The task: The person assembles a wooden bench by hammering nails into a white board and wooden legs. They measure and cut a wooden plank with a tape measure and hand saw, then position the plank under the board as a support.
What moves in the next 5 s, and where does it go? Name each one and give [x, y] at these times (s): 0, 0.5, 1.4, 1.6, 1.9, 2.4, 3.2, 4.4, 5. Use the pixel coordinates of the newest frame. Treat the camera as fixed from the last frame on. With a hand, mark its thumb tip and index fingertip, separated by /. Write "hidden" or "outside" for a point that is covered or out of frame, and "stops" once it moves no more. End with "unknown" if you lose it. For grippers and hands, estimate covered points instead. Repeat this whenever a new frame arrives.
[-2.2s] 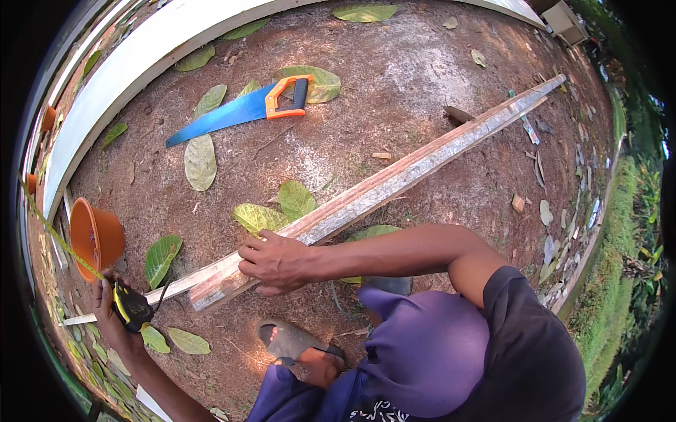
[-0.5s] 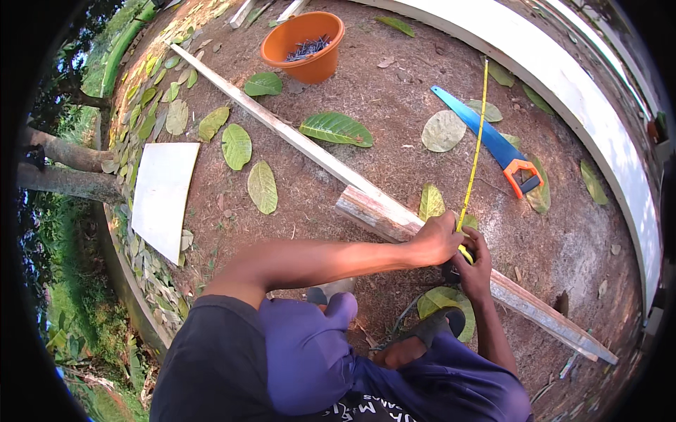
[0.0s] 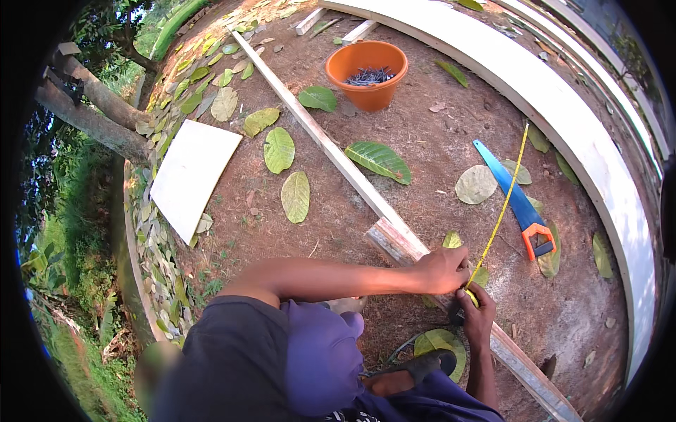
yellow and black tape measure: [463, 303] [467, 306] [508, 322] [499, 329] [497, 329] [502, 320] [456, 283] [467, 279] [478, 274]
weathered reddish wooden plank: [496, 338] [481, 316] [473, 312] [473, 315] [477, 325] [486, 309] [447, 279] [447, 278] [443, 273]
left hand: [465, 270]/[456, 263] [387, 241]/[378, 222] [383, 244]/[379, 218] [385, 237]/[377, 219] [387, 218]/[380, 225] [379, 193]/[379, 190] [297, 143]/[298, 146] [390, 225]/[390, 218] [391, 221]/[392, 215]
right hand: [460, 296]/[463, 285] [462, 298]/[466, 290] [500, 331]/[502, 319] [493, 335]/[493, 322] [481, 340]/[492, 318] [488, 329]/[502, 318] [454, 293]/[459, 279] [464, 286]/[467, 277] [475, 280]/[476, 272]

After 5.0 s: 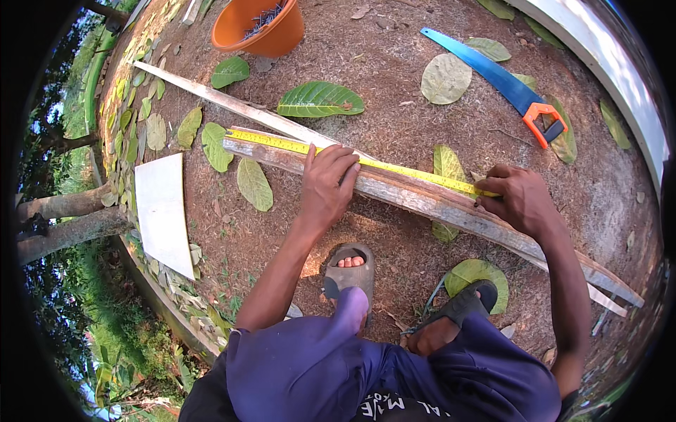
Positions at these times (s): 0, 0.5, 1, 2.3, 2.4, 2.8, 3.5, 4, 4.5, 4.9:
yellow and black tape measure: [488, 192] [486, 198] [485, 203] [485, 201] [485, 201] [480, 169] [519, 158] [510, 169] stops
hand saw with orange handle: [503, 82] [503, 82] [503, 82] [503, 82] [503, 82] [503, 82] [503, 82] [499, 87] [567, 188] [505, 221]
weathered reddish wooden plank: [444, 207] [456, 212] [461, 215] [460, 215] [460, 215] [463, 213] [483, 227] [462, 217] [472, 218] [474, 215]
left hand: [358, 167]/[356, 159] [367, 175]/[366, 166] [388, 184]/[384, 179] [392, 185]/[385, 186] [391, 185]/[384, 182] [392, 182]/[369, 150] [382, 179]/[359, 168] [386, 179]/[371, 153] [400, 185]/[397, 177] [400, 180]/[395, 170]
right hand: [487, 200]/[485, 190] [486, 206]/[489, 203] [481, 209]/[486, 209] [482, 214]/[478, 201] [481, 215]/[478, 200] [462, 180]/[469, 155] [503, 151]/[503, 136] [543, 147]/[541, 138] [594, 240]/[589, 243] [515, 308]/[524, 281]

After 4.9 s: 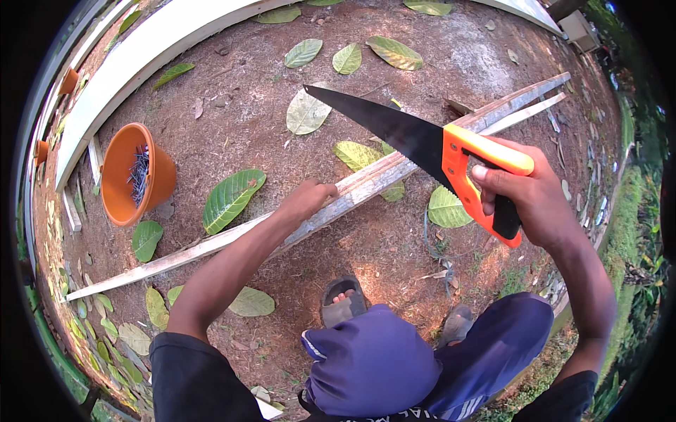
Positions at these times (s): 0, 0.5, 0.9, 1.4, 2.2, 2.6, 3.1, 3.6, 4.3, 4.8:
hand saw with orange handle: [423, 142] [392, 244] [387, 253] [382, 253] [372, 233] [369, 227] [364, 222] [361, 221] [349, 219] [370, 247]
weathered reddish wooden plank: [401, 165] [404, 165] [400, 166] [401, 165] [400, 167] [400, 166] [397, 167] [387, 159] [394, 157] [398, 187]
left hand: [336, 194]/[325, 193] [332, 199]/[318, 200] [331, 200]/[315, 199] [330, 200]/[315, 202] [325, 204]/[313, 203] [327, 203]/[314, 202] [330, 203]/[314, 199] [317, 220]/[296, 197] [309, 223]/[296, 198] [329, 251]/[312, 225]
right hand: [479, 173]/[468, 158] [423, 315]/[426, 288] [418, 318]/[421, 294] [409, 310]/[411, 284] [394, 292]/[396, 264] [390, 285]/[391, 257] [389, 278]/[392, 250] [383, 273]/[385, 242] [367, 291]/[376, 254] [395, 311]/[399, 280]

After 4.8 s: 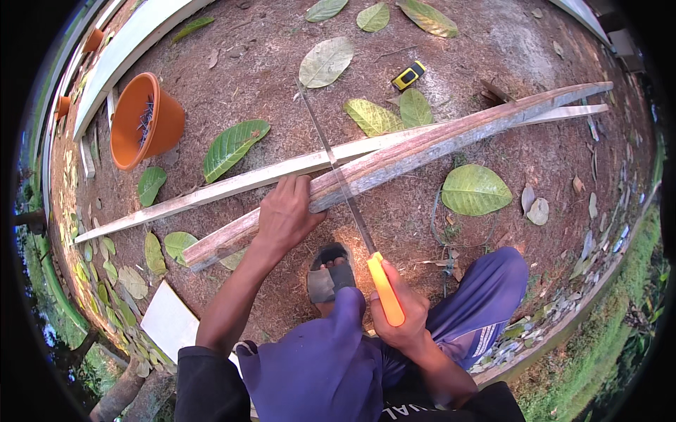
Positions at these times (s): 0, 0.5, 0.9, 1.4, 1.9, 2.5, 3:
hand saw with orange handle: [357, 216] [361, 209] [350, 207] [342, 201] [347, 204] [346, 183] [344, 184]
weathered reddish wooden plank: [407, 154] [405, 153] [407, 152] [406, 151] [405, 146] [400, 135] [399, 135]
left hand: [321, 214]/[305, 184] [304, 194]/[276, 206] [303, 196]/[276, 199] [295, 190]/[267, 198] [298, 205]/[267, 192] [305, 189]/[277, 165] [317, 144]/[298, 161]
right hand: [376, 294]/[386, 260] [381, 280]/[388, 249] [364, 290]/[377, 254] [353, 287]/[369, 251] [360, 282]/[375, 246] [365, 253]/[374, 217] [361, 263]/[370, 227]

